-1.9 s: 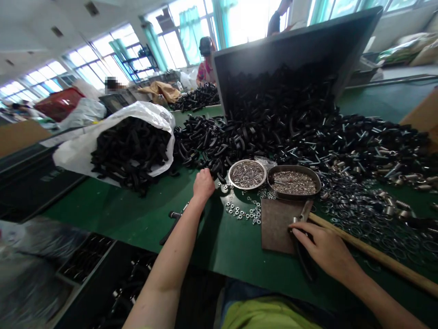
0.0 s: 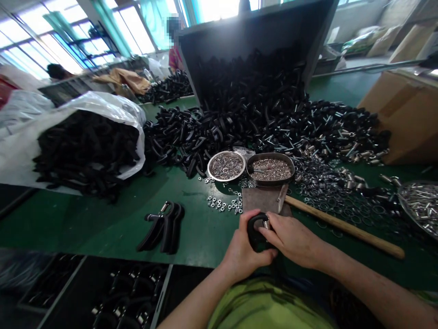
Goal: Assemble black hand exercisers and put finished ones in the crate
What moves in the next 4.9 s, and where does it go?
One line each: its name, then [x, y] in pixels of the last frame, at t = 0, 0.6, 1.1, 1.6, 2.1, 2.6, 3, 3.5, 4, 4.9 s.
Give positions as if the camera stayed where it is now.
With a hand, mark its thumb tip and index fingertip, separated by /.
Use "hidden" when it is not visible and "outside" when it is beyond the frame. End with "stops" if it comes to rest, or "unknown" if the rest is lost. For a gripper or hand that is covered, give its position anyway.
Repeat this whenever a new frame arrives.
wooden-handled hammer: [335, 222] [335, 222] [335, 222] [335, 222] [335, 222] [335, 222] [332, 219] [322, 226] [347, 241] [333, 210]
black exerciser handle with spring: [274, 249] [268, 233] [268, 233] [268, 233] [270, 234] [270, 235] [270, 236] [271, 237] [266, 235] [254, 230]
black hooked exerciser handle: [253, 238] [251, 220] [251, 220] [251, 220] [252, 221] [253, 222] [253, 225] [252, 223] [248, 213] [272, 220]
left hand: [275, 254]/[259, 213] [227, 197]/[228, 190] [217, 182]/[218, 179] [220, 176]/[222, 177] [222, 177]/[225, 177] [231, 178]/[231, 182] [260, 216]/[257, 218] [262, 221]/[259, 223] [252, 225]/[258, 214] [264, 188]/[265, 183]
right hand: [262, 227]/[265, 231] [242, 161]/[241, 162] [237, 164]/[236, 164] [244, 161]/[238, 162] [259, 197]/[260, 200] [258, 203]/[259, 206] [306, 213]/[312, 210] [292, 216]/[281, 205] [313, 230]/[304, 214] [284, 170]/[284, 170]

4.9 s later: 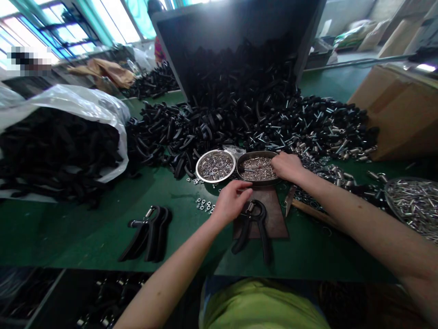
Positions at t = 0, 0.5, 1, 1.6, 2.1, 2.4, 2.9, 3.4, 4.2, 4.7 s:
wooden-handled hammer: [328, 219] [328, 219] hidden hidden [343, 231] [362, 232] [320, 230] [329, 236] [325, 233] [331, 229]
black exerciser handle with spring: [244, 232] [244, 232] [244, 232] [244, 232] [243, 238] [242, 236] [242, 238] [244, 228] [210, 219] [130, 238]
black hooked exerciser handle: [262, 222] [262, 222] [262, 222] [262, 222] [262, 221] [263, 220] [263, 221] [261, 222] [229, 215] [150, 225]
left hand: [252, 190]/[254, 185] [258, 171]/[258, 170] [259, 169]/[258, 170] [248, 198]/[243, 198] [256, 219]/[253, 218] [257, 221]/[250, 214] [256, 221]/[248, 213] [251, 231]/[240, 220] [213, 226]/[209, 224] [143, 210]/[143, 208]
right hand: [274, 169]/[274, 169] [269, 181]/[266, 180] [255, 201]/[254, 201] [253, 202]/[251, 202] [310, 217]/[315, 212] [316, 211]/[309, 204] [290, 209]/[275, 193] [306, 219]/[290, 195] [303, 226]/[291, 206] unknown

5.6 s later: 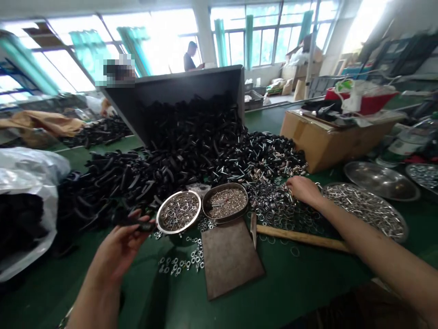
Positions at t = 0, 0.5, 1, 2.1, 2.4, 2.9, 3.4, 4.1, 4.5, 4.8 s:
black exerciser handle with spring: [133, 222] [131, 291] [169, 269] [194, 318] [199, 325] [228, 321] outside [236, 316] [238, 303] [233, 288]
small metal spring: hidden hidden [268, 199] [216, 299] [222, 294] [230, 278] [253, 293] [237, 272] [239, 263] [241, 258]
left hand: [141, 226]/[142, 213] [147, 276]/[147, 269] [163, 274]/[173, 264] [212, 299]/[208, 289] [217, 303]/[214, 300] [243, 301]/[237, 293] outside/[250, 321] [230, 273]/[247, 291] [241, 280]/[247, 295] [237, 271]/[244, 281]
right hand: [288, 188]/[286, 190] [287, 187]/[280, 184] [266, 199]/[263, 193] [219, 300]/[224, 294] [222, 280]/[225, 276] [224, 285]/[225, 277] [255, 257]/[254, 257] [238, 277]/[235, 275] [242, 278]/[238, 279] [257, 219]/[255, 223]

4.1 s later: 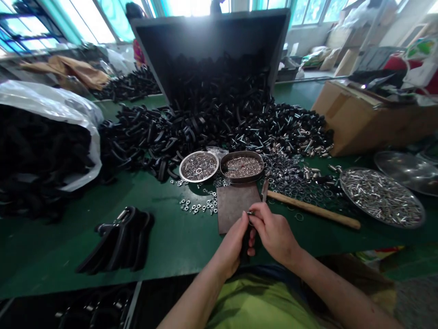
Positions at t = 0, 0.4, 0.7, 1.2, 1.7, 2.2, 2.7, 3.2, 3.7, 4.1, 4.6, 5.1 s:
black exerciser handle with spring: [246, 240] [248, 234] [245, 225] [227, 223] [223, 227] [228, 228] [217, 229] [219, 226] [215, 222] [221, 210] [229, 215] [230, 215]
small metal spring: [250, 214] [253, 209] [255, 206] [229, 197] [217, 201] [221, 201] [210, 203] [209, 204] [206, 199] [221, 190] [235, 200] [235, 199]
black-knobbed adjusting screw: hidden hidden hidden hidden [296, 150] [236, 212] [229, 212] [230, 211] [226, 211] [227, 207] [233, 218] [234, 218]
left hand: [245, 212]/[256, 229] [253, 219]/[255, 232] [250, 213]/[254, 223] [225, 200]/[233, 210] [220, 202]/[223, 212] [224, 205]/[230, 213] [215, 208]/[219, 216] [215, 208]/[219, 217] [214, 205]/[217, 210] [233, 210]/[215, 199] [239, 224]/[228, 207] [238, 225]/[227, 206]
right hand: [251, 217]/[248, 216] [254, 219]/[249, 220] [273, 181]/[270, 185] [294, 157]/[290, 155] [295, 154]/[291, 152] [241, 214]/[232, 212] [232, 213]/[225, 206] [228, 210]/[226, 206] [224, 212]/[222, 206] [227, 200]/[229, 209] [195, 175]/[196, 179] [199, 165]/[197, 164]

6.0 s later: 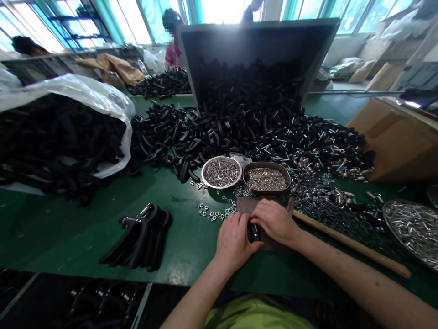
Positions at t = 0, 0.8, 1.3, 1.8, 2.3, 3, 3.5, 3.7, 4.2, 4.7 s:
wooden-handled hammer: [346, 240] [346, 240] [346, 240] [346, 240] [346, 240] [341, 236] [323, 255] [334, 247] [356, 256] [356, 256]
black exerciser handle with spring: [252, 234] [253, 235] [238, 233] [249, 239] [253, 239] [253, 236] [251, 236] [251, 234] [267, 240] [275, 239]
small metal spring: hidden [259, 216] [246, 204] [250, 209] [263, 219] [265, 223] [262, 221] [261, 220] [261, 209] [262, 211]
black-knobbed adjusting screw: [256, 236] [256, 237] [235, 216] [242, 221] [259, 240] [259, 242] [258, 241] [257, 239] hidden hidden
left hand: [258, 244]/[253, 220] [261, 247]/[258, 217] [232, 209]/[240, 211] [238, 215]/[248, 218] [262, 249]/[258, 220] [262, 251]/[252, 224] [262, 251]/[252, 225] [263, 249]/[251, 224] [260, 236]/[257, 218] [170, 166]/[174, 160]
right hand: [254, 214]/[255, 216] [270, 182]/[270, 183] [266, 194]/[262, 193] [258, 220]/[258, 223] [265, 224]/[266, 225] [319, 222]/[308, 212] [301, 237]/[287, 226] [302, 228]/[296, 214] [268, 223]/[262, 219] [270, 222]/[264, 221]

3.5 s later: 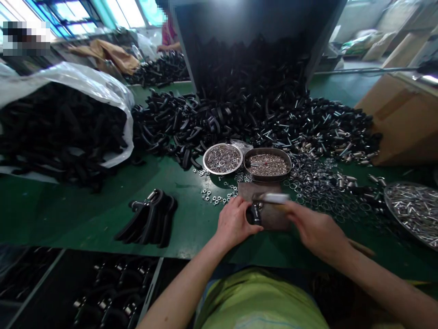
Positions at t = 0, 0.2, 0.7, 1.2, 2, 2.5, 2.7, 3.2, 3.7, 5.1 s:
wooden-handled hammer: [318, 228] [330, 224] [350, 229] [350, 229] [350, 229] [350, 229] [350, 229] [350, 229] hidden hidden
black exerciser handle with spring: [251, 216] [251, 214] [265, 217] [274, 217] [276, 245] [268, 247] [263, 237] [267, 245] [266, 234] [261, 229]
black hooked exerciser handle: hidden hidden hidden hidden [249, 216] [247, 220] [243, 223] [247, 234] [251, 213] [245, 215]
small metal spring: [261, 202] [260, 201] [260, 190] [261, 193] [268, 205] [263, 211] [256, 209] [261, 220] [257, 203] [253, 201]
black-knobbed adjusting screw: [257, 219] [256, 217] hidden hidden hidden [280, 224] [272, 224] [271, 218] [271, 214] [267, 211]
left hand: [261, 229]/[252, 207] [262, 228]/[251, 206] [259, 215]/[257, 200] [172, 154]/[175, 147] [275, 235]/[252, 205] [269, 231]/[252, 203] [262, 233]/[241, 191] [265, 248]/[248, 208] [264, 221]/[254, 196] [211, 169]/[211, 168]
right hand: [298, 215]/[285, 206] [301, 209]/[295, 196] [267, 204]/[262, 201] [270, 204]/[264, 203] [273, 216]/[267, 218] [275, 226]/[268, 220] [269, 212]/[259, 220] [255, 225]/[259, 230] [258, 193]/[262, 196] [246, 173]/[245, 171]

